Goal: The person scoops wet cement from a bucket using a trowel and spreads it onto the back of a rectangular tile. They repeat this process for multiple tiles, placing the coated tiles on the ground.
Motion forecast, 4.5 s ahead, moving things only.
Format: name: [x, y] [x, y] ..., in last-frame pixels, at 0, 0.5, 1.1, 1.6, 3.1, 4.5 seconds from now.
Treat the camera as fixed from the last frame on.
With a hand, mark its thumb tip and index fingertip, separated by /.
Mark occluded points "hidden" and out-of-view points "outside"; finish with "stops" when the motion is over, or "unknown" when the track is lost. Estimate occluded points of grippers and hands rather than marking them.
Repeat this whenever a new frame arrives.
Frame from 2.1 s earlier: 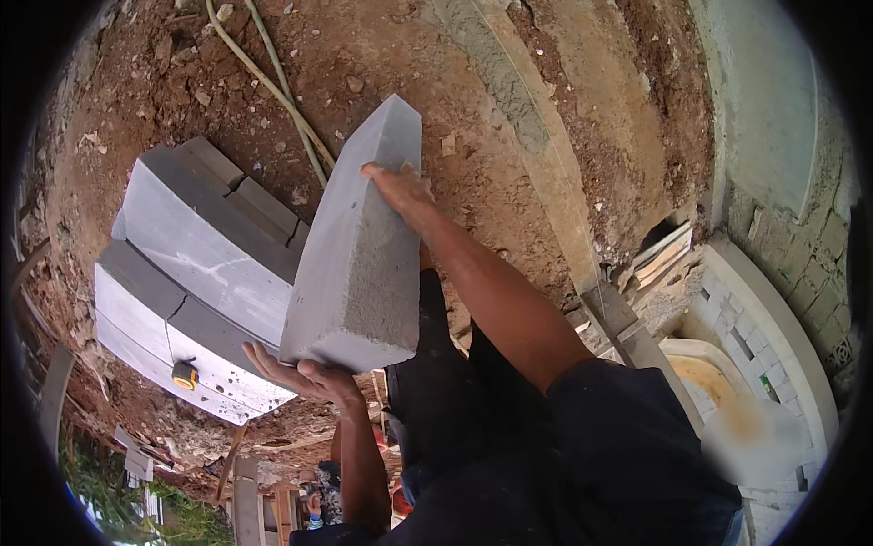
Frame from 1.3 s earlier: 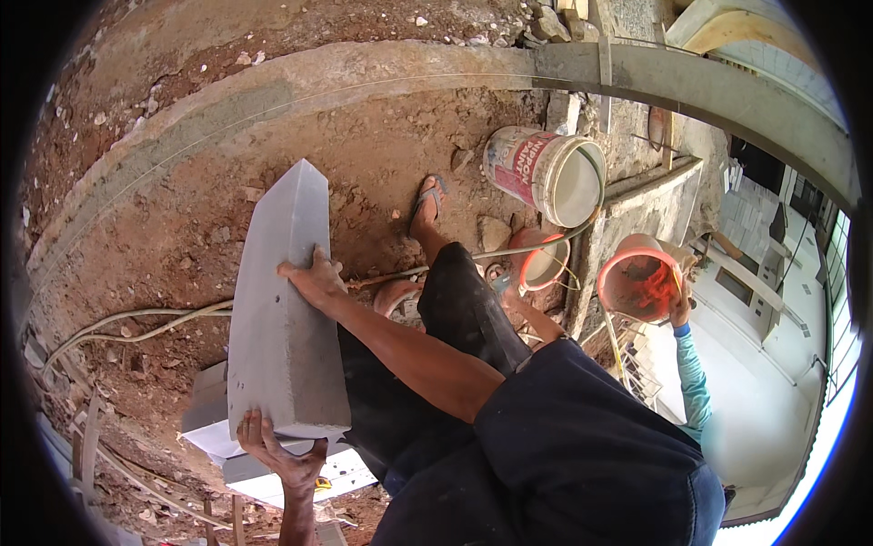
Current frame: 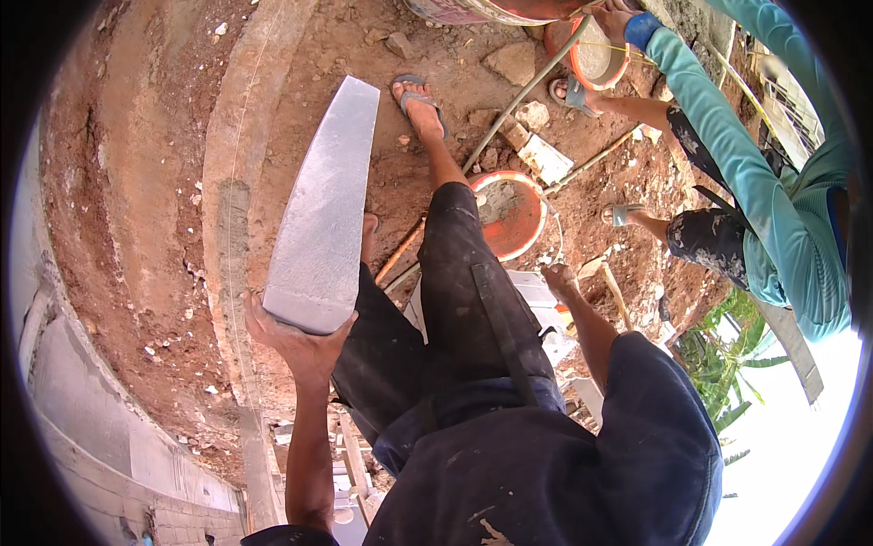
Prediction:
grey concrete block: [325, 212] [325, 201] [320, 202] [330, 193] [335, 167] [370, 276]
orange bucket of wet cement with yellow handle: [595, 52] [595, 52] [595, 52] [595, 52] [608, 72] [261, 210]
left hand: [341, 309]/[252, 298] [343, 283]/[261, 267] [356, 274]/[275, 261] [365, 259]/[286, 236] [329, 290]/[253, 264] [439, 293]/[395, 281]
right hand: [538, 271]/[546, 272] [482, 292]/[483, 289] [498, 270]/[493, 271] [499, 266]/[499, 262] [682, 113]/[670, 112] [104, 257]/[212, 294]

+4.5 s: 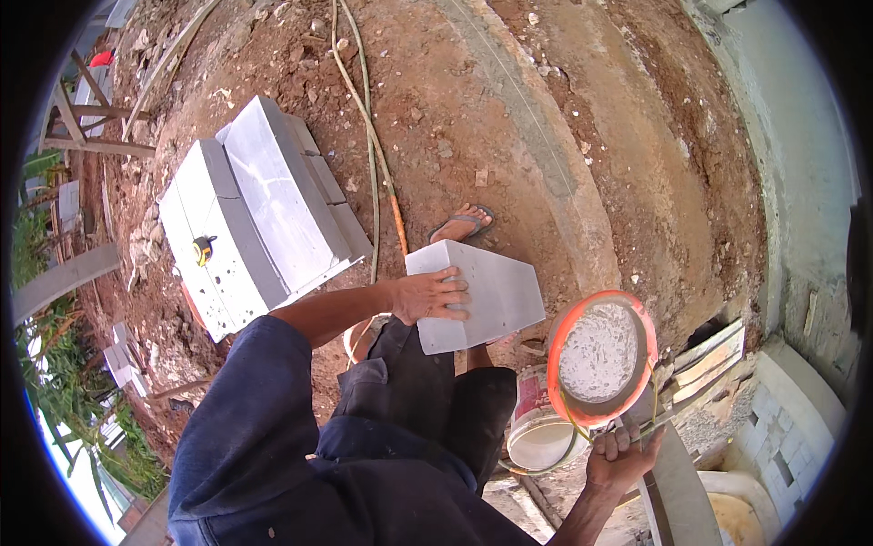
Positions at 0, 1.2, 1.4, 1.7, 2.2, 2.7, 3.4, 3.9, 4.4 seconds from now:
grey concrete block: [475, 295] [468, 284] [471, 280] [493, 265] [494, 278] [505, 296] [406, 240] [395, 271] [416, 306]
orange bucket of wet cement with yellow handle: [600, 355] [322, 113] stops
left hand: [410, 319]/[466, 318] [486, 323]/[499, 306] [494, 307]/[501, 283] [519, 306]/[525, 266] [514, 327]/[541, 270] [498, 335]/[523, 278] [441, 313]/[371, 290] [399, 266]/[351, 308] [455, 294]/[406, 305]
right hand: [662, 429]/[635, 429] [307, 94]/[313, 100] [267, 155]/[305, 146] [290, 197]/[308, 157] [573, 239]/[590, 265] [551, 270]/[533, 286] [413, 177]/[432, 182] [362, 237]/[377, 223] [417, 341]/[414, 322]

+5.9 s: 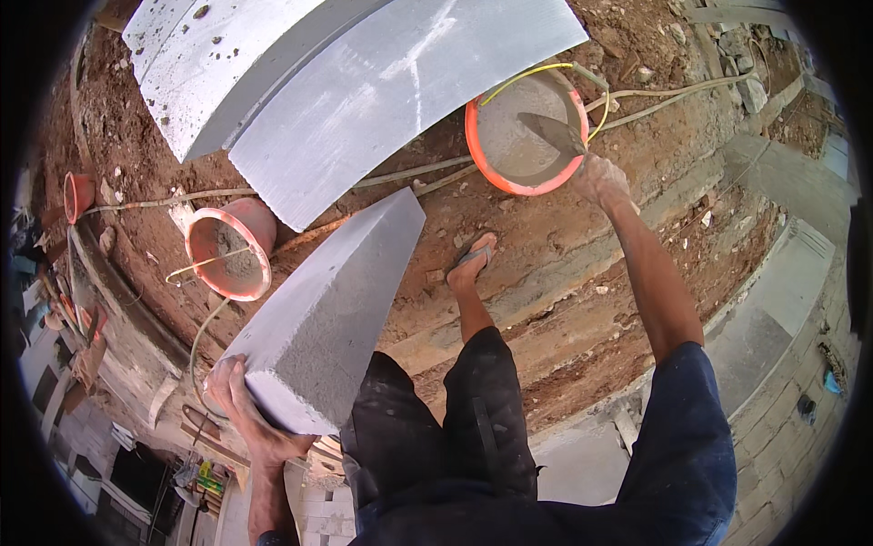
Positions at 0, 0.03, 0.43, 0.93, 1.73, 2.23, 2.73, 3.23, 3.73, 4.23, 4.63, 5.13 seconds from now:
grey concrete block: [327, 314] [329, 310] [330, 297] [296, 291] [266, 303] [267, 305] [276, 295] [287, 292] [264, 289] [258, 271] [260, 288] [271, 296]
trowel with wooden handle: [562, 139] [561, 135] [559, 165] [441, 262] [346, 315] [250, 393] [378, 284] [544, 143] [451, 217] [409, 223] [516, 185] [530, 182]
left hand: [315, 411]/[240, 361] [308, 408]/[228, 357] [281, 403]/[205, 356] [251, 372]/[190, 320] [232, 376]/[170, 318] [245, 376]/[179, 324] [234, 377]/[175, 321] [230, 396]/[168, 352] [212, 404]/[158, 366] [196, 387]/[146, 342] [203, 404]/[155, 366] [211, 408]/[164, 372]
right hand: [576, 175]/[584, 172] [574, 165]/[580, 162] [564, 201]/[570, 205] [460, 308]/[460, 302] [373, 330]/[381, 317] [311, 444]/[321, 428] [401, 311]/[407, 304] [546, 168]/[553, 169] [476, 258]/[480, 254] [419, 252]/[425, 250] [521, 230]/[529, 230] [556, 211]/[557, 216]

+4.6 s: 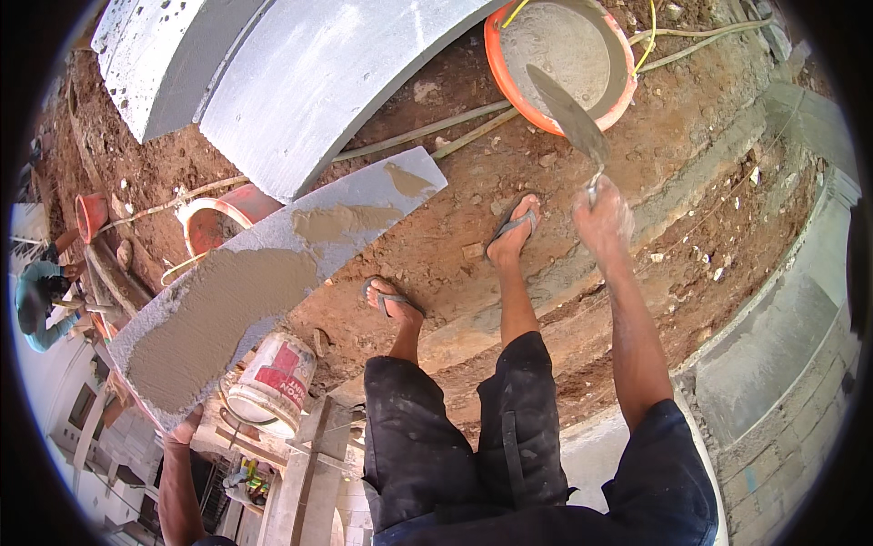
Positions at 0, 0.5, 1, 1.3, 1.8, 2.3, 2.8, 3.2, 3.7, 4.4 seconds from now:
grey concrete block: [266, 280] [280, 288] [272, 277] [271, 286] [293, 302] [280, 326] [284, 321] [301, 297] [341, 277] [368, 279]
trowel with wooden handle: [574, 126] [595, 121] [456, 220] [437, 196] [273, 373] [436, 227] [404, 258] [427, 252] [589, 108] [606, 105]
left hand: [205, 415]/[151, 375] [213, 420]/[160, 381] [203, 416]/[153, 376] [213, 413]/[159, 378] [263, 407]/[164, 343] [264, 402]/[170, 345] [265, 397]/[165, 338] [269, 404]/[165, 339] [288, 417]/[186, 359] [329, 421]/[214, 328]
right hand: [580, 191]/[590, 191] [620, 166]/[621, 172] [467, 250]/[476, 249] [447, 255]/[460, 253] [334, 441]/[353, 435] [434, 297]/[450, 294] [398, 352]/[415, 346] [417, 335]/[432, 323] [587, 183]/[603, 164] [434, 293]/[414, 287]

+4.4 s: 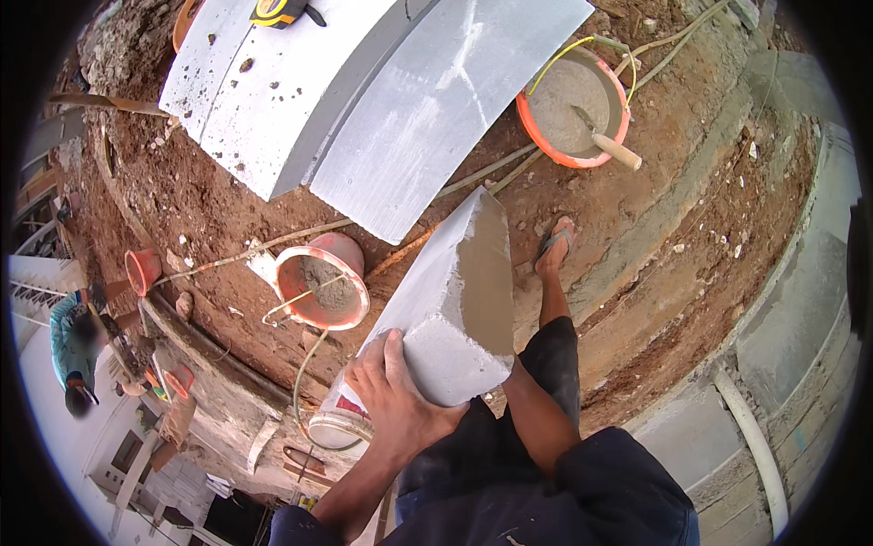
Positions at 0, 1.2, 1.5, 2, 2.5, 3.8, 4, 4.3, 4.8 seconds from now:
grey concrete block: [453, 300] [612, 335] [722, 267] [782, 152] [777, 101] [641, 326] [598, 292] [600, 289] [621, 293]
trowel with wooden handle: [603, 139] [603, 139] [603, 139] [603, 139] [603, 139] [603, 139] [603, 139] [603, 139] [595, 105]
left hand: [457, 392]/[390, 329] [578, 487]/[479, 397] [745, 360]/[683, 284] [811, 128]/[769, 108] unknown
right hand: [496, 309]/[478, 307] [625, 364]/[598, 340] [721, 310]/[699, 288] [789, 195]/[769, 191] [780, 118]/[759, 115] [645, 246]/[629, 279] [602, 218]/[590, 247] [624, 163]/[627, 142] [631, 119]/[625, 107]

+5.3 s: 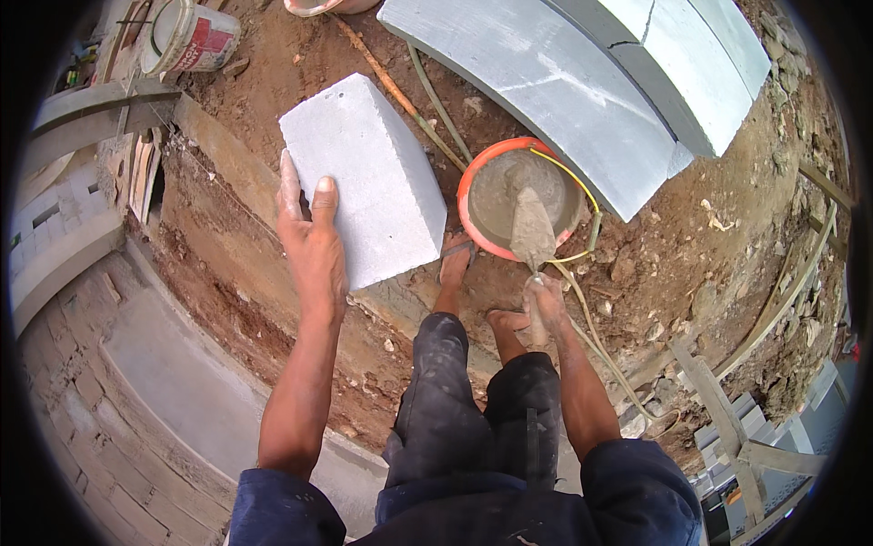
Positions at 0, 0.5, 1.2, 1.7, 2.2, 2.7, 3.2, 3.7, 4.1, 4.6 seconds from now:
grey concrete block: [366, 184] [410, 165] [409, 170] [414, 172] [374, 192] [382, 193] [404, 190] [394, 172] [400, 175] [384, 179]
trowel with wooden handle: [533, 239] [480, 238] [421, 250] [405, 191] [525, 197] [538, 273] [395, 189] [461, 251] [505, 318] [517, 226]
left hand: [340, 176]/[294, 159] [385, 165]/[361, 145] [399, 150]/[387, 131] [400, 155]/[384, 136] [321, 189]/[309, 168] [333, 192]/[322, 168] [364, 188]/[351, 163] [356, 162]/[340, 137] [358, 167]/[340, 139] [339, 182]/[316, 148]
right hand: [532, 285]/[527, 286] [510, 371]/[502, 338] [449, 363]/[457, 342] [450, 308]/[459, 298] [520, 231]/[529, 235] [575, 350]/[556, 345] [450, 307]/[458, 282] [463, 320]/[474, 298] [515, 365]/[520, 345] [494, 273]/[500, 248]

